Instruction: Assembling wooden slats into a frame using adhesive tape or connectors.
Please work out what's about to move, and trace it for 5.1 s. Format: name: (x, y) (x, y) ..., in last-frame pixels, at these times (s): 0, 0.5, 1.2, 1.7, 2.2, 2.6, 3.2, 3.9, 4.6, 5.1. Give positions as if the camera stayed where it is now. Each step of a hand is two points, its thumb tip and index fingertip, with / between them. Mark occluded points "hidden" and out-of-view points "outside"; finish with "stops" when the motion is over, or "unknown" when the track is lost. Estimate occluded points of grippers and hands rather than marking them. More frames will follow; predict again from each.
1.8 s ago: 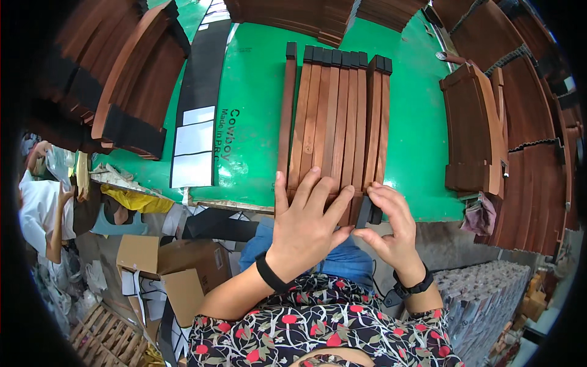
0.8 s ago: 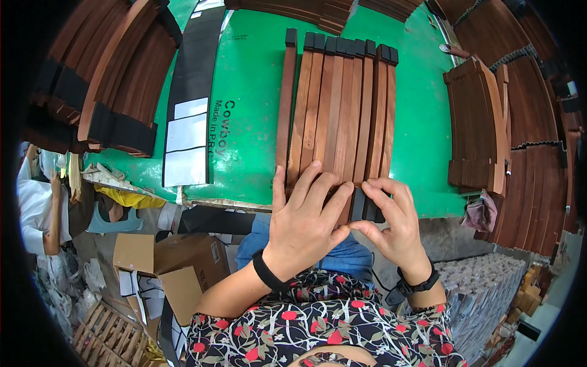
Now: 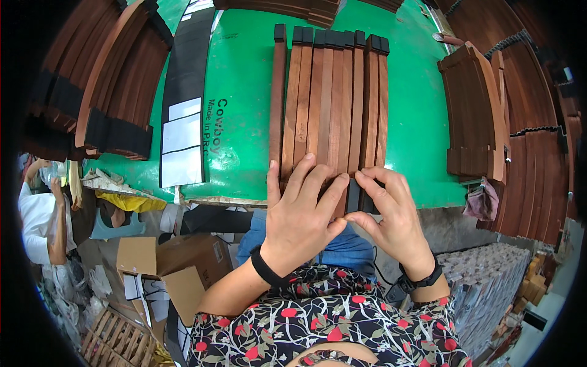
long black adhesive pad sheet: hidden hidden (175, 328) (175, 328) (175, 324) (153, 356) (160, 291) (188, 259) (206, 285) (214, 291)
curved wooden slat: (358, 112) (352, 107) hidden hidden hidden hidden hidden (362, 124) stops
left hand: (338, 216)/(343, 179) (341, 211)/(342, 172) (183, 265)/(167, 255) (198, 325)/(198, 328) (179, 338)/(184, 336) (161, 363)/(160, 360) (155, 290)/(151, 271) (215, 270)/(213, 235) (195, 255)/(202, 228) (204, 250)/(212, 241)
right hand: (352, 219)/(361, 175) (349, 215)/(354, 183) (322, 213)/(308, 199) (295, 229)/(274, 223) (295, 239)/(275, 231) (291, 244)/(272, 235) (252, 270)/(228, 257) (253, 263)/(230, 246) (227, 263)/(203, 244) (231, 265)/(208, 242)

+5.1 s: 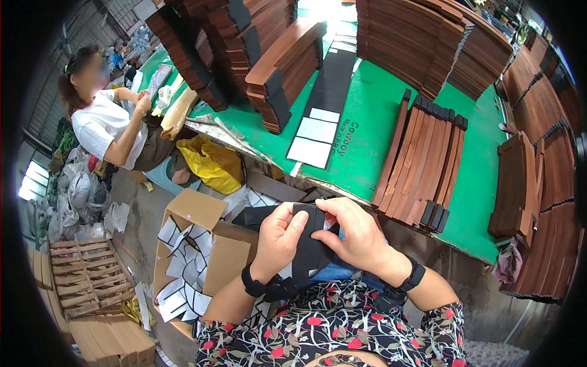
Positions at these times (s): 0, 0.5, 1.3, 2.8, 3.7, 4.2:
long black adhesive pad sheet: (308, 240) (297, 235) (339, 246) (344, 244) (367, 215) (363, 212)
small black adhesive pad: (317, 220) (366, 223) (475, 216) (478, 218) (422, 225) (416, 224)
left hand: (304, 214)/(312, 212) (284, 196)/(292, 189) (412, 263)/(417, 227) (406, 261)/(418, 247) (399, 235)/(402, 217) (399, 236)/(403, 218)
right hand: (317, 237)/(318, 205) (353, 237)/(366, 204) (476, 223)/(476, 208) (467, 225)/(485, 201) (413, 244)/(426, 207) (410, 242)/(422, 206)

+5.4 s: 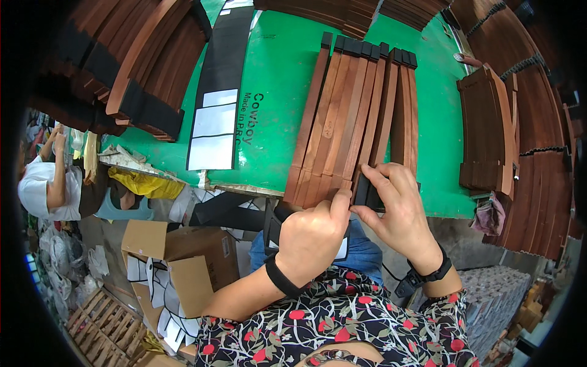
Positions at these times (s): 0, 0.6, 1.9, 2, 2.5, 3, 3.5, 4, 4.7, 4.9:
long black adhesive pad sheet: (278, 223) (277, 223) (276, 224) (275, 223) (275, 223) (288, 241) (273, 237) (277, 263) (290, 253) (298, 254)
small black adhesive pad: hidden hidden hidden hidden hidden hidden hidden (286, 244) (386, 189) (377, 192)
left hand: (342, 215)/(340, 196) (342, 214)/(342, 195) (342, 215)/(341, 195) (343, 215)/(342, 194) (343, 214)/(340, 191) (285, 192)/(272, 171) (278, 240)/(261, 192) (282, 248)/(279, 232) (291, 256)/(298, 246) (311, 250)/(297, 235)
right hand: (358, 211)/(367, 168) (356, 210)/(365, 166) (354, 208)/(364, 169) (354, 209)/(362, 174) (354, 207)/(362, 177) (324, 252)/(326, 219) (300, 241)/(293, 217) (290, 252)/(288, 235) (379, 210)/(380, 189) (369, 214)/(373, 188)

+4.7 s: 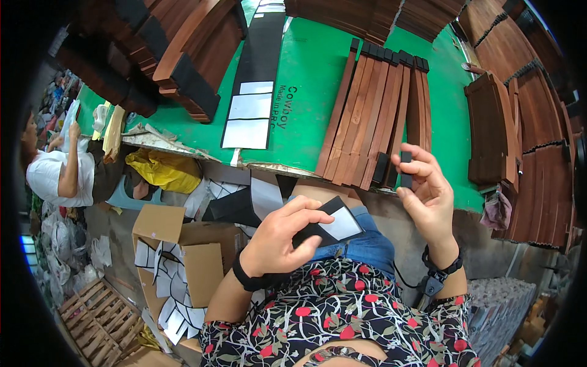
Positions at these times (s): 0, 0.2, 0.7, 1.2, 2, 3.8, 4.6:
long black adhesive pad sheet: (316, 229) (323, 232) (335, 224) (340, 237) (290, 210) (288, 205) (342, 224)
small black adhesive pad: (405, 170) (397, 172) (376, 175) (374, 177) (369, 175) (363, 173) (363, 169)
left hand: (317, 234)/(325, 222) (335, 228)/(324, 212) (348, 195)/(338, 153) (348, 210)/(348, 182) (355, 197)/(352, 183) (353, 194)/(351, 182) (341, 197)/(338, 181)
right hand: (399, 190)/(401, 168) (390, 194)/(395, 168) (372, 196)/(383, 168) (367, 197)/(380, 174) (361, 195)/(373, 175) (359, 197)/(369, 169) (349, 193)/(363, 158)

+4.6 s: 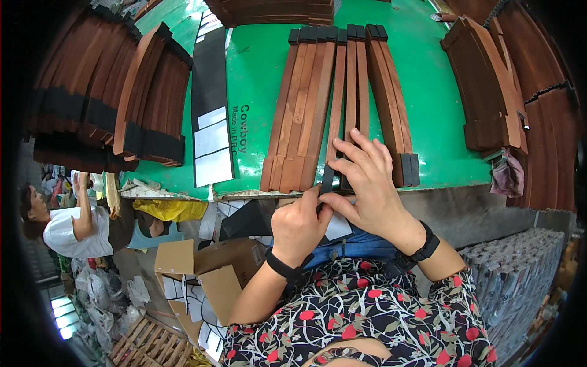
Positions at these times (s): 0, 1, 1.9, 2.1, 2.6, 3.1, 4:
long black adhesive pad sheet: (330, 231) (273, 236) (273, 251) (282, 276) (308, 264) (315, 254) (321, 252)
small black adhesive pad: hidden hidden (277, 225) (304, 197) (306, 225) (323, 176) (319, 174)
left hand: (325, 202)/(316, 188) (267, 203)/(261, 193) (277, 260)/(273, 249) (277, 249)/(283, 239) (304, 234)/(306, 218) (315, 221)/(311, 191) (321, 222)/(315, 188)
right hand: (327, 201)/(331, 162) (305, 238)/(307, 222) (291, 221)/(283, 212) (320, 202)/(321, 189) (322, 236)/(314, 226) (335, 193)/(333, 164) (330, 192)/(334, 173)

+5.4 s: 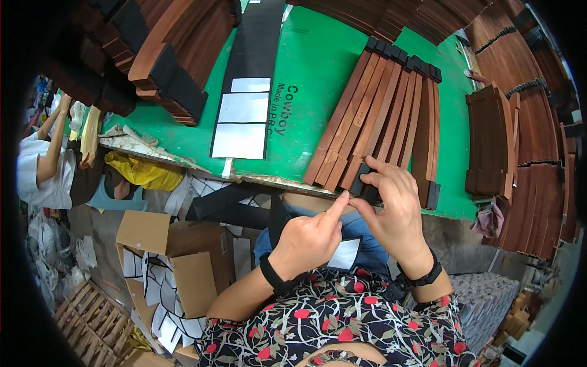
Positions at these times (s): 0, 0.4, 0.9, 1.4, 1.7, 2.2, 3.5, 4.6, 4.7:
long black adhesive pad sheet: (336, 255) (338, 255) (335, 257) (308, 245) (309, 233) (307, 239) (302, 252) (333, 243) (337, 240)
small black adhesive pad: hidden hidden hidden hidden hidden (306, 223) (323, 207) (353, 176) (355, 178)
left hand: (336, 225)/(344, 192) (337, 224)/(344, 191) (334, 219)/(338, 186) (301, 221)/(301, 197) (291, 237)/(293, 211) (298, 240)/(293, 210) (294, 233)/(296, 216) (334, 219)/(331, 187) (335, 220)/(331, 185)
right hand: (358, 202)/(369, 180) (361, 196)/(367, 177) (359, 194)/(363, 176) (345, 228)/(336, 215) (347, 212)/(339, 201) (313, 239)/(314, 213) (332, 214)/(331, 203) (345, 193)/(363, 160) (347, 193)/(367, 159)

